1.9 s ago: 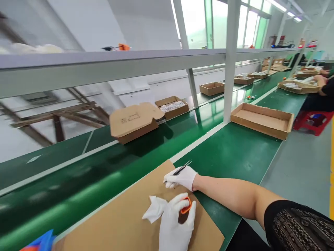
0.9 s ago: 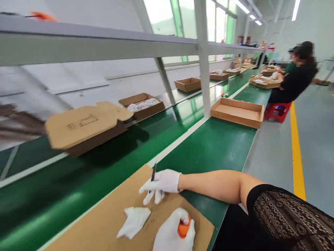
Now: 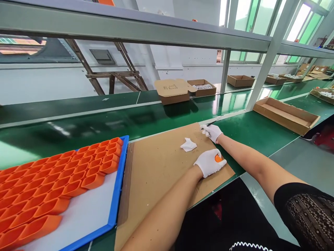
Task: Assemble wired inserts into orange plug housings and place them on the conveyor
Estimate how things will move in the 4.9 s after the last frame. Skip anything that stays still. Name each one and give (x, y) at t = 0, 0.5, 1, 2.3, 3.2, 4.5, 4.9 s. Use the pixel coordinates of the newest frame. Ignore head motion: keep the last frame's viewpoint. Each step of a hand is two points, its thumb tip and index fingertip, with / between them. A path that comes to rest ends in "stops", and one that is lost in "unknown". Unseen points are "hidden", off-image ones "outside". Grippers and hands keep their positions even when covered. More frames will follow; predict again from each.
metal tweezers: (210, 124) (214, 124) (223, 132) (215, 126) (206, 126) (202, 128) (209, 122)
orange plug housing: (218, 158) (207, 147) (208, 148) (212, 161) (213, 168) (213, 167) (206, 150)
left hand: (225, 161)/(218, 160) (213, 138)/(207, 143) (221, 149)/(214, 150) (214, 165)/(214, 162) (212, 176)/(216, 168) (212, 174)/(216, 168) (210, 152)/(207, 153)
right hand: (200, 125)/(200, 128) (203, 122)/(206, 126) (208, 129)/(208, 131) (204, 125)/(203, 131) (202, 123)/(204, 138) (201, 128)/(198, 133) (207, 124)/(205, 126)

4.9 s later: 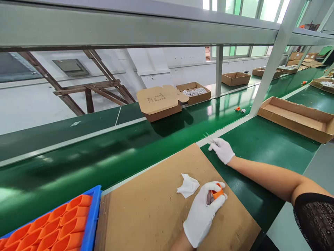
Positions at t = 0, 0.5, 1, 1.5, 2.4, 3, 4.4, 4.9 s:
metal tweezers: (212, 140) hidden hidden hidden (205, 181) (211, 178) (214, 179) (213, 184)
orange plug housing: (217, 192) (222, 193) (220, 190) (206, 197) (175, 211) (181, 211) (182, 206) (181, 206)
wired insert with orange plug cap: (240, 109) (240, 109) (237, 116) (233, 125) (198, 193) (203, 188) (205, 183) (205, 187)
left hand: (224, 197)/(219, 195) (227, 201)/(222, 184) (227, 200)/(222, 181) (220, 201)/(211, 190) (187, 190)/(191, 196) (187, 193)/(194, 195) (196, 198)/(195, 183) (195, 199)/(189, 191)
right hand: (211, 143)/(208, 145) (237, 116)/(241, 114) unknown

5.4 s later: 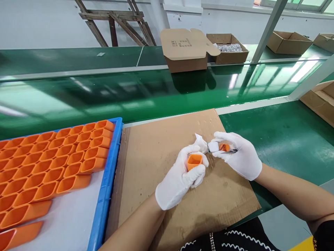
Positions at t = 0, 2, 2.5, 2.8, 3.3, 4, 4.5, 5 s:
metal tweezers: (231, 151) (225, 189) (228, 181) (228, 176) (229, 168) (229, 160) (213, 150) (213, 151)
orange plug housing: (194, 162) (203, 162) (202, 156) (202, 159) (207, 153) (200, 159) (200, 156) (202, 157)
wired insert with orange plug cap: (218, 147) (220, 159) (212, 155) (213, 157) (219, 158) (213, 156) stops
left hand: (204, 162)/(201, 150) (208, 165)/(211, 157) (204, 156)/(210, 150) (204, 159)/(208, 152) (204, 152)/(212, 155) (210, 164)/(207, 150) (207, 164)/(203, 149) (208, 164)/(205, 150)
right hand: (212, 153)/(212, 137) (218, 158)/(212, 163) (217, 160)/(208, 145) unknown

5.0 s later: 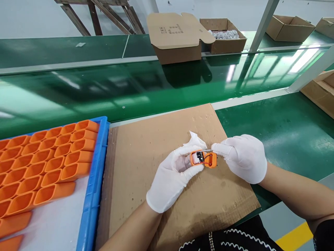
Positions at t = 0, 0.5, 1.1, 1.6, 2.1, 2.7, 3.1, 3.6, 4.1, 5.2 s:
metal tweezers: (210, 151) (210, 151) (210, 152) (210, 151) (210, 152) (215, 149) (220, 155) (238, 147) (222, 163) (225, 167)
orange plug housing: (197, 158) (197, 159) (198, 159) (197, 158) (198, 160) (192, 157) (197, 166) (193, 165) stops
wired insert with orange plug cap: (207, 159) (207, 160) (208, 160) (207, 159) (208, 160) (203, 157) (204, 157) (199, 156) stops
left hand: (203, 166)/(200, 151) (203, 168)/(200, 152) (204, 168)/(200, 152) (204, 167)/(200, 151) (205, 169)/(201, 153) (201, 161)/(191, 150) (209, 171)/(196, 157) (208, 167)/(192, 159) (209, 167)/(191, 158) (204, 168)/(191, 160)
right hand: (230, 147)/(216, 149) (234, 149)/(215, 149) (232, 150)/(217, 151) (235, 150)/(218, 150) (230, 149)/(216, 150) (217, 147)/(214, 149) (205, 160)/(204, 146) (227, 150)/(224, 155) (213, 167)/(206, 168) (210, 174)/(205, 176)

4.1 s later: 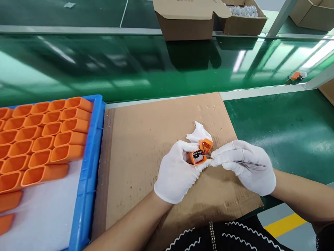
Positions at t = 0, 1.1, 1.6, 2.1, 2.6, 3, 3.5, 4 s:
metal tweezers: (235, 162) (237, 166) (235, 165) (236, 160) (237, 159) (233, 159) (231, 166) (222, 163)
orange plug housing: (197, 158) (198, 156) (199, 157) (199, 157) (199, 158) (200, 157) (199, 158) (206, 159)
wired insert with orange plug cap: (204, 149) (205, 148) (206, 149) (206, 149) (206, 150) (206, 150) (206, 150) (215, 158)
left hand: (214, 161)/(195, 150) (208, 162)/(196, 153) (212, 163)/(196, 152) (215, 161)/(196, 152) (213, 161)/(197, 152) (212, 161)/(197, 152) (210, 161)/(196, 152) (216, 160)/(207, 138)
right hand: (223, 165)/(215, 165) (220, 172)/(214, 174) (219, 170)/(214, 171) (219, 165)/(218, 170) (218, 165)/(215, 171) (219, 163)/(216, 169) (219, 172)/(215, 176) (204, 169)/(200, 148)

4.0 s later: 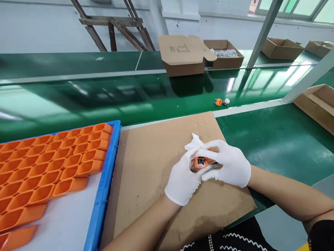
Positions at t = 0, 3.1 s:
metal tweezers: (214, 167) (218, 181)
orange plug housing: (200, 163) (195, 102)
wired insert with orange plug cap: (207, 162) (200, 102)
wired insert with orange plug cap: (222, 102) (201, 180)
left hand: (210, 166)/(202, 148) (207, 165)/(199, 171)

